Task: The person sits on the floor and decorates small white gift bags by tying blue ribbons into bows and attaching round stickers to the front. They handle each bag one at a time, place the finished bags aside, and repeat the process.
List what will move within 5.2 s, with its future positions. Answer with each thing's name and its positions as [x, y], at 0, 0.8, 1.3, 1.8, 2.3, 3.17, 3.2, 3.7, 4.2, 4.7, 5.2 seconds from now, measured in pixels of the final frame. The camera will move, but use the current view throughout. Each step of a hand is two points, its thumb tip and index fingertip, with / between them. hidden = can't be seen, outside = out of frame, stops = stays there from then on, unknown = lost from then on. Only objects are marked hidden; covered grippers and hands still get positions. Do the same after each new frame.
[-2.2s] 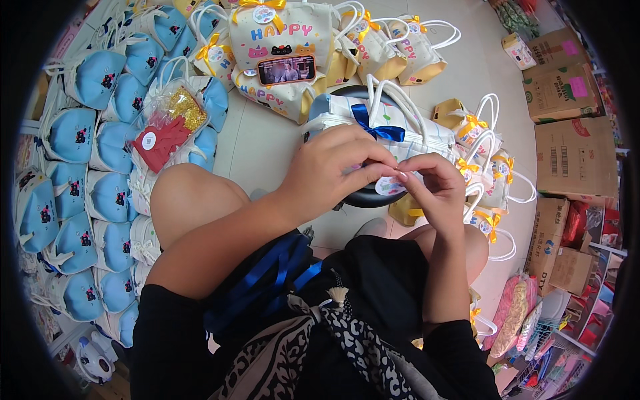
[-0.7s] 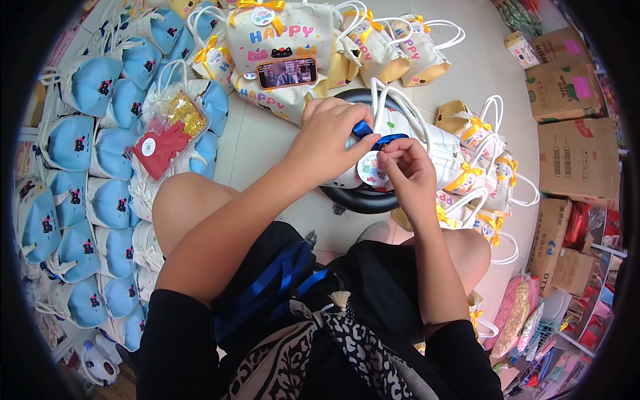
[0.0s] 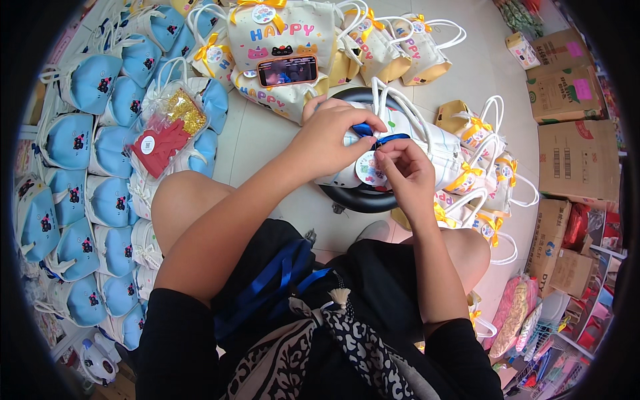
white and blue gift bag: [400, 145] [394, 146] [394, 147] [391, 148] [393, 148] [389, 149] stops
right hand: [377, 155]/[381, 150] [378, 153]/[381, 148] [378, 154]/[381, 150] [378, 153]/[382, 148] [381, 154]/[385, 151] [377, 154]/[382, 150] [377, 154]/[382, 150] [379, 152]/[382, 147] [380, 150]/[380, 134] [380, 149]/[378, 135] [379, 150]/[375, 136]

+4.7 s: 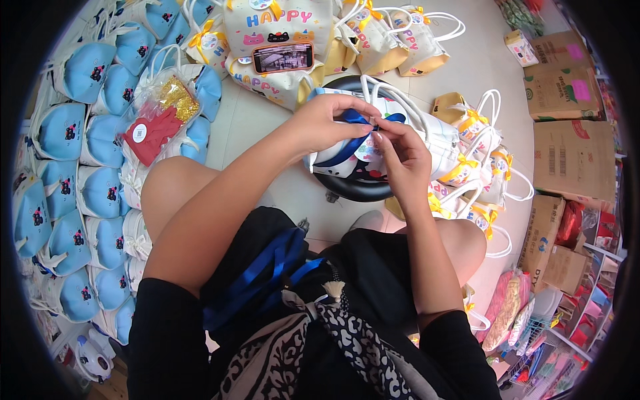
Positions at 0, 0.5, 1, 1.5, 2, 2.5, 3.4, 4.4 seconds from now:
left hand: [370, 131]/[377, 116] [371, 132]/[377, 115] [371, 131]/[378, 116] [371, 133]/[377, 117] [369, 131]/[376, 115] [370, 131]/[376, 115] [374, 125]/[378, 117] [368, 112]/[368, 103]
right hand: [376, 136]/[375, 122] [375, 137]/[371, 122] [378, 137]/[375, 120] [375, 137]/[372, 120] [375, 136]/[372, 118] [377, 136]/[373, 118] [374, 141]/[374, 117] [395, 131]/[403, 108]

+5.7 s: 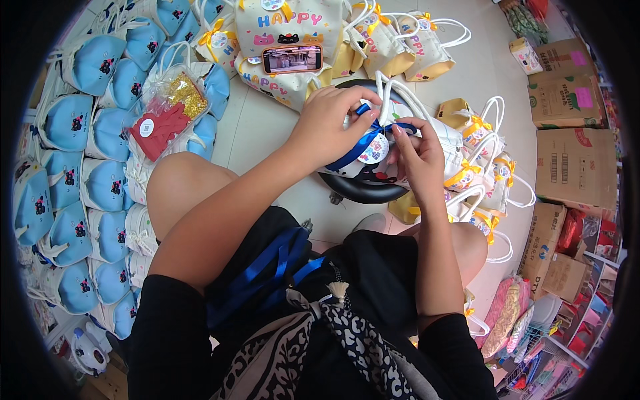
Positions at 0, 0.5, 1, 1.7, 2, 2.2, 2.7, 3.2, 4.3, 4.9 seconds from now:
white and blue gift bag: [386, 145] [386, 145] [386, 145] [386, 146] [380, 148] [380, 160] [229, 237] hidden [32, 130] hidden
left hand: [372, 114]/[372, 104] [373, 114]/[383, 100] [368, 108]/[373, 85] [393, 121]/[385, 85] [423, 115]/[419, 83] [438, 139]/[412, 123] unknown
right hand: [394, 128]/[395, 123] [395, 128]/[397, 132] [402, 129]/[403, 130] [431, 121]/[438, 103] [466, 116]/[456, 113] [487, 121]/[480, 116] unknown

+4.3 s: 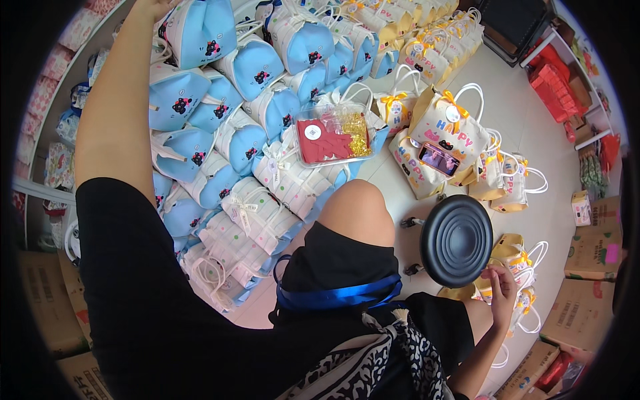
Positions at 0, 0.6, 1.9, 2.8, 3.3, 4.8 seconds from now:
white and blue gift bag: [198, 32] [194, 23] [192, 39] [356, 55] stops
blue satin ribbon bow: [162, 32] outside hidden hidden hidden [341, 2]
white and blue gift bag: [211, 278] [211, 278] [211, 278] [211, 278] [211, 278] [518, 225]
left hand: outside outside outside [187, 118]/[191, 102] [232, 285]/[222, 282] [575, 162]/[576, 134]
right hand: [492, 272]/[488, 267] [482, 282]/[478, 278] [473, 301]/[470, 297] [481, 288]/[476, 284] [473, 254]/[468, 250] [494, 259]/[512, 239]

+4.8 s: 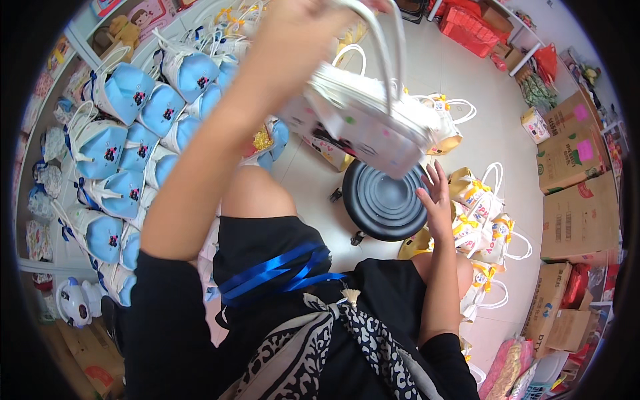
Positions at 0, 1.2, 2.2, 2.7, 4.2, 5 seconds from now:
white and blue gift bag: [355, 120] [400, 177] [399, 170] [398, 175] stops
white lettered ribbon with tag: [322, 105] [393, 165] [385, 162] [388, 164] [390, 168] [388, 170]
left hand: [363, 18]/[370, 1] [387, 154]/[380, 143] [366, 169]/[378, 158] [390, 170]/[389, 158] [387, 167]/[389, 161] [385, 168]/[385, 162]
right hand: [417, 189]/[434, 163] [424, 184]/[431, 174] [399, 175]/[402, 166] [446, 165]/[440, 158] [394, 173]/[397, 169] [392, 174]/[395, 172]

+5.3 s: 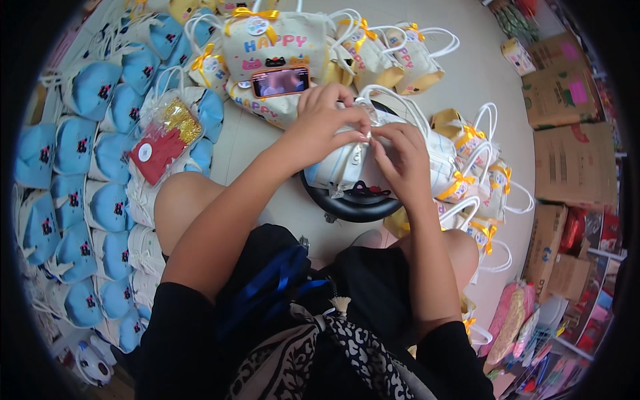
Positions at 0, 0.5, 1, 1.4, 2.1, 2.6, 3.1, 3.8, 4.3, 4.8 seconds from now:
white and blue gift bag: [378, 158] [377, 154] [376, 157] [374, 156] [373, 155] [372, 159] [368, 162] [362, 158] [364, 153] [359, 159]
white lettered ribbon with tag: [366, 138] [370, 141] [371, 139] [374, 138] [368, 144] [378, 140] [390, 140] [399, 134] [183, 142] hidden
left hand: [362, 140]/[361, 132] [368, 145]/[364, 137] [367, 145]/[361, 135] [372, 146]/[366, 137] [360, 151]/[356, 142] [358, 152]/[357, 143] [366, 148]/[365, 138] [370, 149]/[364, 141] [147, 167]/[141, 161] [192, 384]/[192, 387]
right hand: [375, 145]/[378, 133] [377, 143]/[379, 133] [379, 142]/[382, 136] [379, 141]/[384, 135] [373, 148]/[376, 138] [388, 140]/[394, 138] [408, 127]/[415, 116] [439, 121]/[423, 125] [436, 119]/[423, 119] [379, 138]/[379, 137]

